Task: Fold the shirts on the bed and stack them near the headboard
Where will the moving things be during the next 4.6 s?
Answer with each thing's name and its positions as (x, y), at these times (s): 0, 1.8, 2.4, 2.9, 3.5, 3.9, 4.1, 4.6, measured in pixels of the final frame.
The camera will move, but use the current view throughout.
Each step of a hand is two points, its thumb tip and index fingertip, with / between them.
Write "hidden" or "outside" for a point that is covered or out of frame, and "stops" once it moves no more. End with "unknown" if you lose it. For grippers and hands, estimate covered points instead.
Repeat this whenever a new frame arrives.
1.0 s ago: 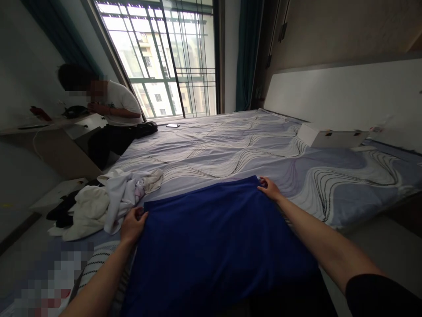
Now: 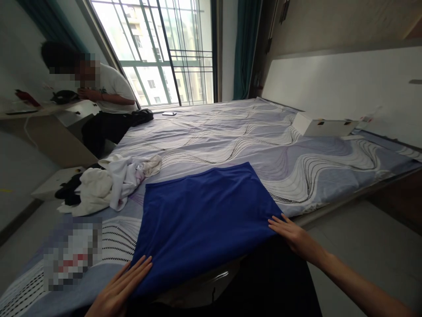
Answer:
blue shirt: (203, 222) (205, 204) (204, 201) stops
left hand: (126, 290)/(151, 267) (155, 198)/(155, 202) (152, 190)/(152, 194) (200, 195)/(200, 185) (160, 194)/(156, 188) (159, 194)/(154, 189) (159, 194)/(154, 189) (183, 199)/(180, 188)
right hand: (284, 236)/(264, 228) (248, 177)/(249, 178) unknown

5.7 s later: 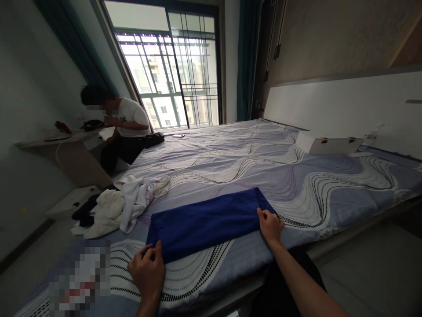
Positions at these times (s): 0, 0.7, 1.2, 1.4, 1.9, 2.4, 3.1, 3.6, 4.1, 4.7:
blue shirt: (210, 224) (210, 224) (210, 225) (210, 226) (209, 226) (209, 226) (210, 225) (226, 212) (242, 210) (240, 213)
left hand: (159, 244)/(160, 252) (151, 247)/(143, 260) (142, 254)/(137, 262) (146, 250)/(139, 249) (202, 214)/(198, 205) (156, 223)/(150, 216) (142, 226)/(147, 221) (144, 226)/(145, 220) (160, 224)/(154, 218) (215, 233)/(214, 213)
right hand: (258, 209)/(259, 215) (269, 210)/(277, 210) (274, 209)/(277, 212) (266, 209)/(271, 203) (216, 213)/(221, 200) (250, 195)/(255, 187) (161, 264)/(165, 237) (198, 207)/(195, 211) (253, 210)/(256, 207) (253, 213)/(254, 210)

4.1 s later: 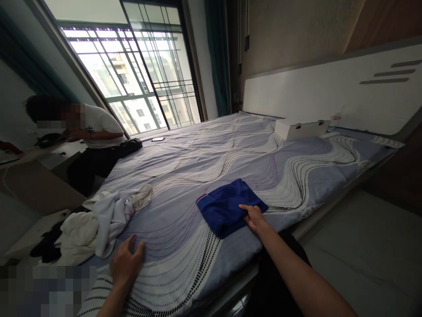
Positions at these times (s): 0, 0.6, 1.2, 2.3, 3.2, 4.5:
blue shirt: (229, 207) (228, 211) (205, 238) (208, 237) stops
left hand: (143, 240)/(137, 234) (204, 236)/(200, 216) (175, 278)/(173, 251) (206, 234)/(198, 217) (172, 243)/(168, 236) (177, 250)/(174, 248)
right hand: (239, 206)/(242, 201) (239, 209)/(240, 205) (226, 218)/(228, 222) (214, 210)/(215, 200) (217, 219)/(220, 204) (233, 212)/(236, 205)

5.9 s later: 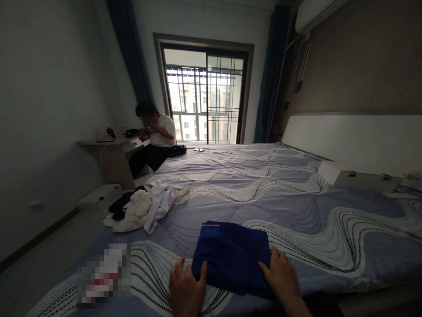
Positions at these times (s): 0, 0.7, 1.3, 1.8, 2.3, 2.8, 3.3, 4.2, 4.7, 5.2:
blue shirt: (232, 256) (231, 255) (251, 241) (281, 226) (280, 225) (304, 217) (304, 213) (304, 213) (304, 213) (294, 217)
right hand: (262, 258)/(268, 249) (217, 237)/(220, 231) (247, 212)/(249, 209) (279, 208)/(283, 208) (277, 201)/(282, 208) (295, 197)/(297, 194) (277, 206)/(282, 197) (268, 203)/(272, 198) (304, 216)/(311, 211) (291, 195)/(292, 198)

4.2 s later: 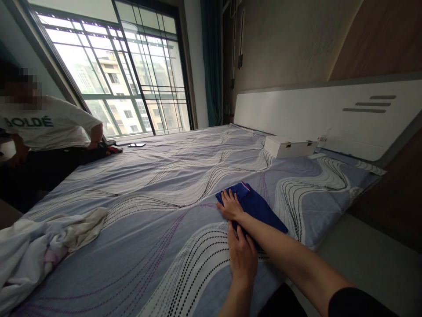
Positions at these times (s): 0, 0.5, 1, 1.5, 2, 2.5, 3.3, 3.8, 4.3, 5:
white and pink printed T-shirt: (30, 254) (30, 254) (30, 254) (30, 254) (30, 254) (30, 254) (38, 262) (103, 269) (120, 265) (172, 236)
left hand: (245, 237)/(240, 224) (249, 238)/(241, 222) (256, 245)/(249, 222) (257, 244)/(250, 224) (246, 254)/(240, 235) outside/(134, 290) outside outside (66, 288)/(66, 273) (57, 278)/(55, 265)
right hand: (218, 202)/(222, 192) (255, 204)/(261, 195) (242, 182)/(244, 184) (232, 198)/(234, 189) (235, 218)/(242, 203) (196, 280)/(199, 252) (152, 295)/(156, 264) (150, 303)/(135, 279) (148, 299)/(139, 293) (229, 228)/(233, 218)

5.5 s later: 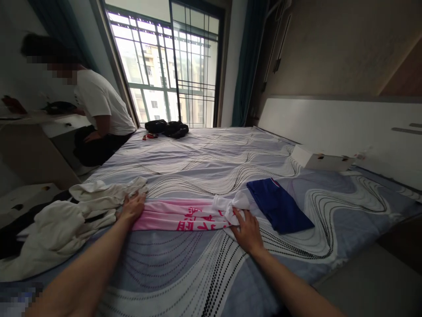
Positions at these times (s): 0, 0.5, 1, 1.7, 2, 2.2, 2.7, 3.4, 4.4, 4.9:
white and pink printed T-shirt: (191, 214) (198, 221) (216, 276) (213, 262) (205, 268) (205, 268) (207, 261) (198, 241) (201, 248) (207, 271)
left hand: (145, 193)/(146, 193) (189, 244)/(191, 239) (185, 295)/(184, 279) (150, 259)/(154, 257) (109, 265)/(113, 266) (121, 250)/(126, 250) (144, 213)/(143, 215) (152, 186)/(146, 189) outside/(188, 310) outside
right hand: (232, 223)/(234, 206) (231, 222)/(228, 206) (253, 235)/(245, 235) (271, 227)/(265, 232) (258, 233)/(256, 236) (256, 229)/(255, 231) (240, 200)/(242, 201) (225, 175)/(228, 176) (222, 280)/(210, 267) (285, 290)/(276, 284)

